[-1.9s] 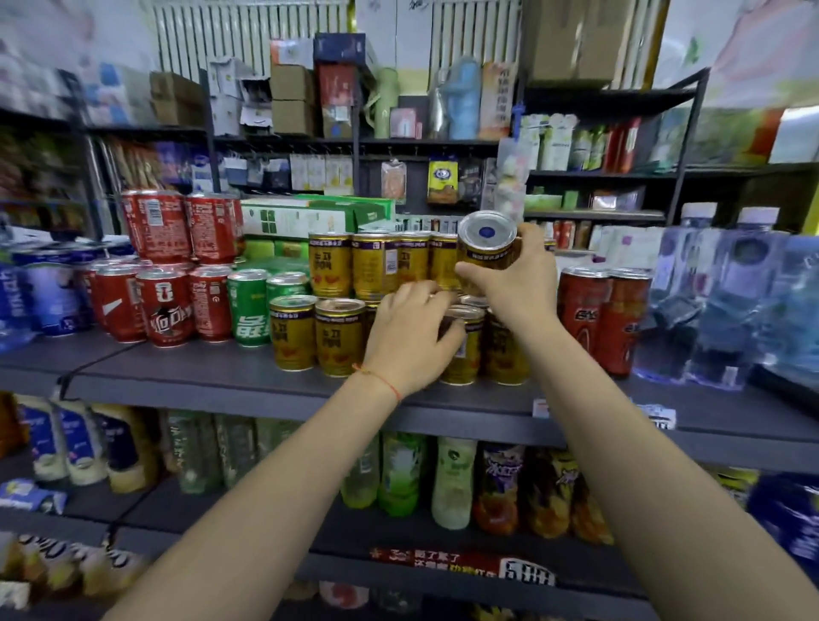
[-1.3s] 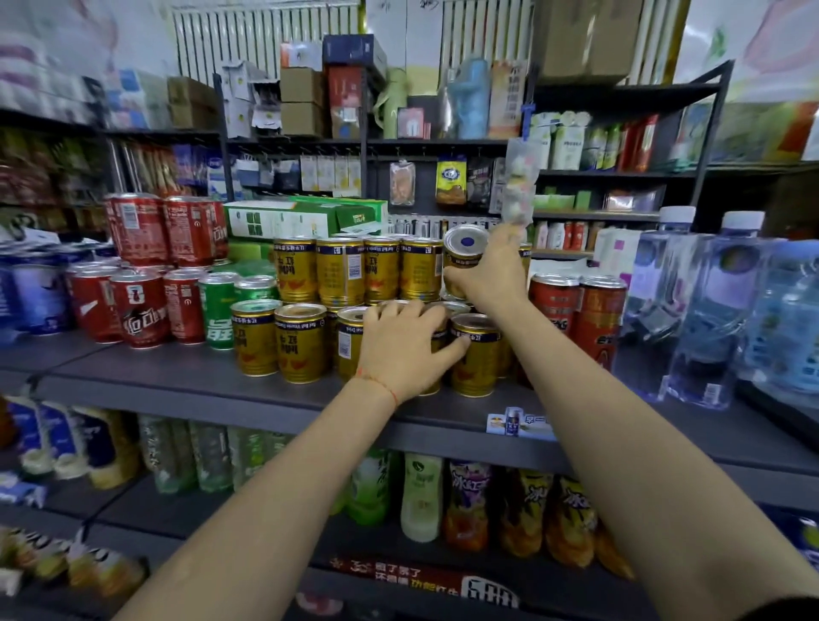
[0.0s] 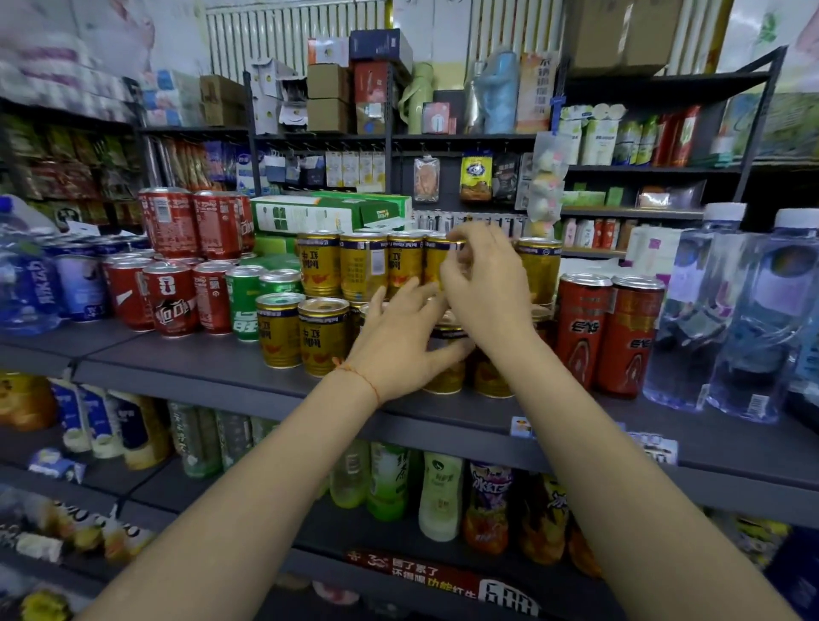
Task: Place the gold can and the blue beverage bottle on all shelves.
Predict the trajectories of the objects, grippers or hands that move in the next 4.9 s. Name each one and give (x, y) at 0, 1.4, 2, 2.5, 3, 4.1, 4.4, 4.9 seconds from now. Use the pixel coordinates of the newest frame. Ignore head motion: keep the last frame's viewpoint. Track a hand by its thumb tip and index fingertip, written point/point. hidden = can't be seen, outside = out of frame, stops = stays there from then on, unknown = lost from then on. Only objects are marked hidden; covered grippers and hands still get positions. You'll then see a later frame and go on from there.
gold can: (471, 262) hidden hidden (493, 271) stops
blue beverage bottle: (20, 271) outside outside outside outside outside outside outside
left hand: (468, 333)/(461, 293) outside (29, 555)/(102, 548) outside outside outside outside outside
right hand: (455, 247)/(451, 232) outside (101, 594)/outside outside outside outside outside outside

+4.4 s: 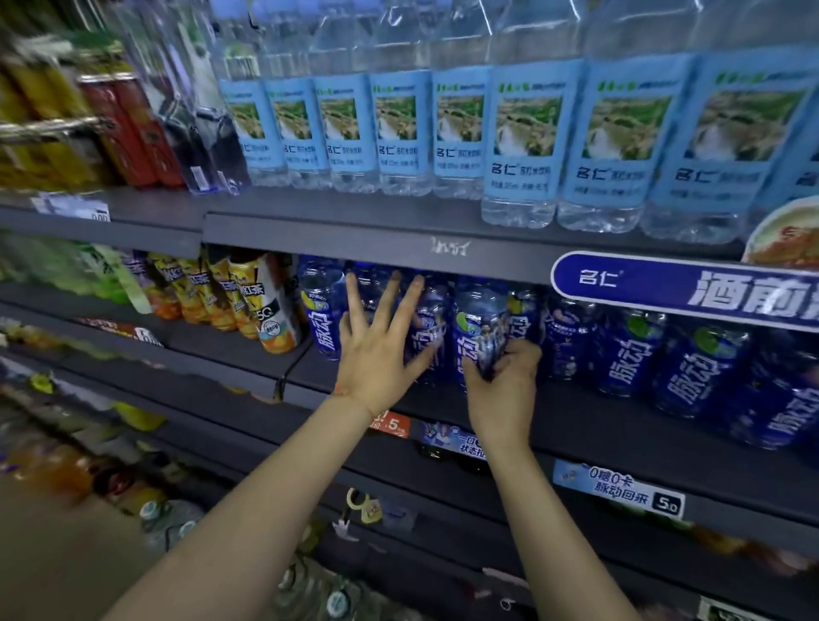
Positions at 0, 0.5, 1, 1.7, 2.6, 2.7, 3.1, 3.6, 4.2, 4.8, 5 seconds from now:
blue beverage bottle: (481, 330) (459, 339) stops
clear water bottle with light blue label: outside outside outside outside outside outside outside outside (277, 103) (459, 110) (518, 97)
left hand: (435, 346)/(413, 277) (205, 368)/(205, 373) outside outside outside outside outside outside (156, 149)/(163, 109) (413, 169)/(399, 125) (452, 162)/(422, 117)
right hand: (467, 361)/(502, 346) (242, 379)/(240, 387) outside outside outside outside outside outside (90, 60)/(216, 62) (399, 145)/(439, 75) (473, 189)/(480, 123)

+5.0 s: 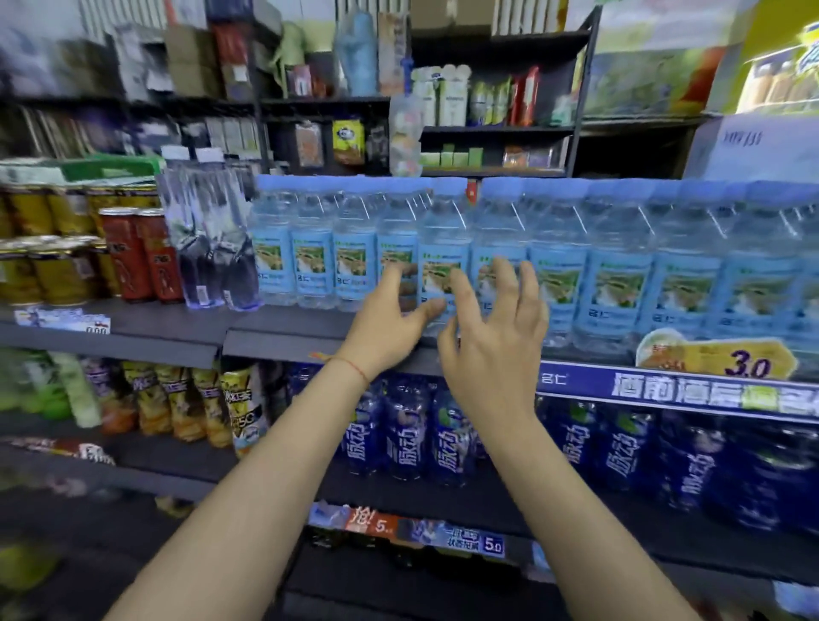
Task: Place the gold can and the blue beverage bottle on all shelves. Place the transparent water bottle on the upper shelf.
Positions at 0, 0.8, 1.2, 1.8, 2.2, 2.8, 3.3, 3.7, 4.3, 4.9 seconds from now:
left hand: (447, 299)/(420, 266) (281, 414)/(292, 400) outside outside outside outside outside outside outside outside
right hand: (464, 318)/(467, 276) (362, 439)/(363, 424) outside outside outside outside outside outside outside outside

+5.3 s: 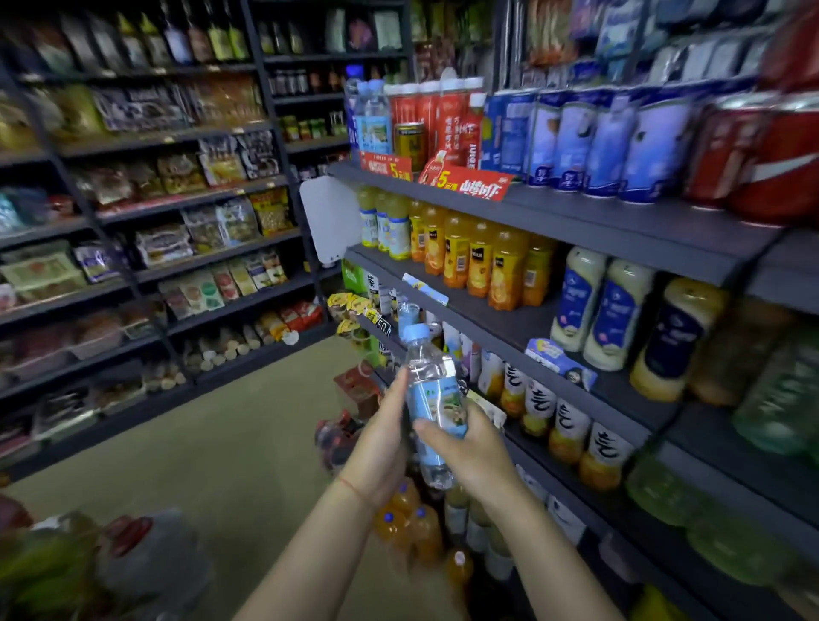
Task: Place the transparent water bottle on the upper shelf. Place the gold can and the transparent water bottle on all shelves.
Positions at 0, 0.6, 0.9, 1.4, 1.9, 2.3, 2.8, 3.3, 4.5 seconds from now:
left hand: (411, 369)/(447, 371) outside unknown
right hand: (416, 425)/(426, 410) outside unknown

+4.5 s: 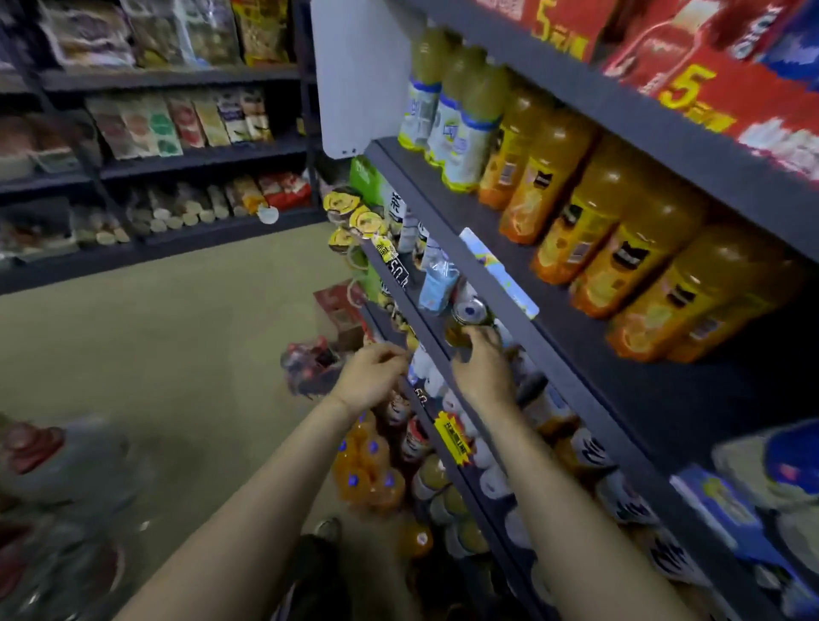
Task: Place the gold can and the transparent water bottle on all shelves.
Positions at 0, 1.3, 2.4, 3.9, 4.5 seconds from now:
gold can: (467, 319) (586, 533) hidden hidden hidden
left hand: (402, 362)/(410, 369) (568, 526)/(540, 491) unknown
right hand: (456, 353)/(462, 329) (622, 498)/(572, 484) unknown

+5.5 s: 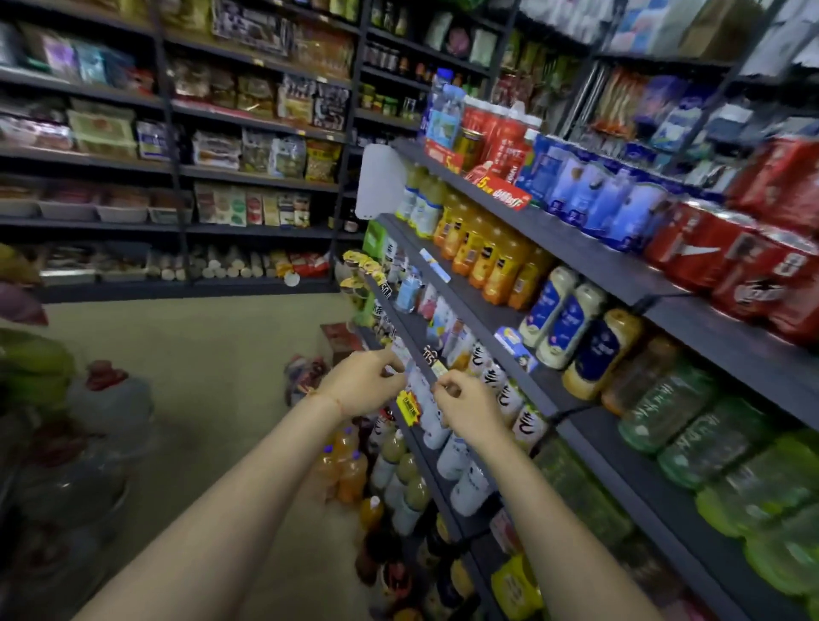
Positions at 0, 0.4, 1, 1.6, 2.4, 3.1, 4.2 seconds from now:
clear water bottle with light blue label: (409, 292) (409, 292) (407, 290) (362, 290) (542, 429) hidden hidden
left hand: (405, 373)/(403, 371) (378, 324)/(377, 316) (386, 295)/(386, 299) (338, 289)/(341, 291) (524, 411)/(584, 469) unknown
right hand: (438, 388)/(441, 403) (408, 323)/(413, 319) (406, 287)/(420, 293) (360, 278)/(374, 286) (550, 439)/(537, 444) unknown

